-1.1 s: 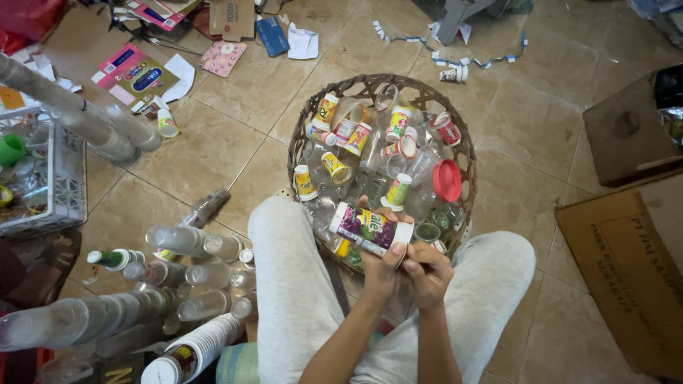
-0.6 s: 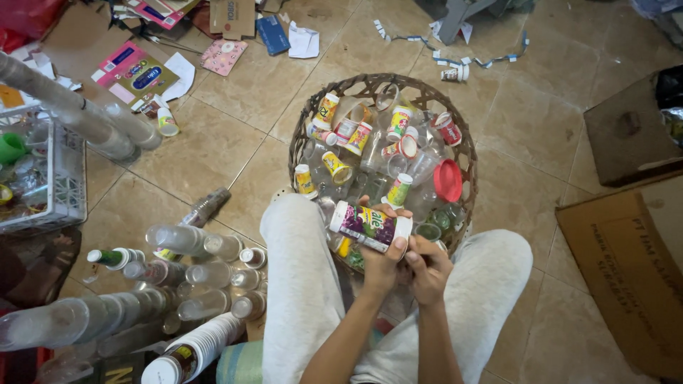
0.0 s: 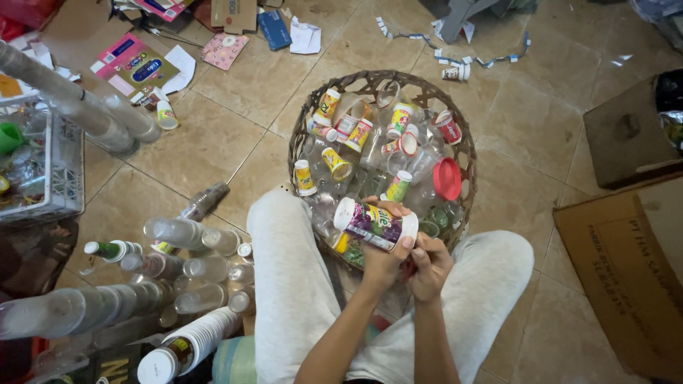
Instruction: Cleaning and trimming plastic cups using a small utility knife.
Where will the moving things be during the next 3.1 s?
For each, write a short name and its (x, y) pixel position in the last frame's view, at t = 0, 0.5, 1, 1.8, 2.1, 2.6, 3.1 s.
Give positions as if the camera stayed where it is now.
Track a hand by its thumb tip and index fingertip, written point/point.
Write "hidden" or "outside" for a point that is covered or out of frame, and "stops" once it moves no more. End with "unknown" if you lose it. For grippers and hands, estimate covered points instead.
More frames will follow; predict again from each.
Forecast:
purple-labeled plastic cup: (376, 224) (386, 233) (356, 206) (354, 205) (361, 204) (375, 207) (353, 216)
red utility knife: (408, 269) (416, 271) (411, 258) (426, 244) (418, 248) (431, 239) (424, 244)
left hand: (414, 238)/(374, 199) (426, 252)/(378, 207) (353, 204)/(365, 193) (344, 200)/(359, 189) (344, 203)/(364, 189) (356, 208)/(374, 192) (332, 206)/(353, 188)
right hand: (420, 249)/(420, 249) (437, 236)/(434, 240) (398, 262)/(393, 245) (407, 246)/(412, 253) (399, 255)/(410, 259) (413, 236)/(417, 247) (421, 246)/(420, 227)

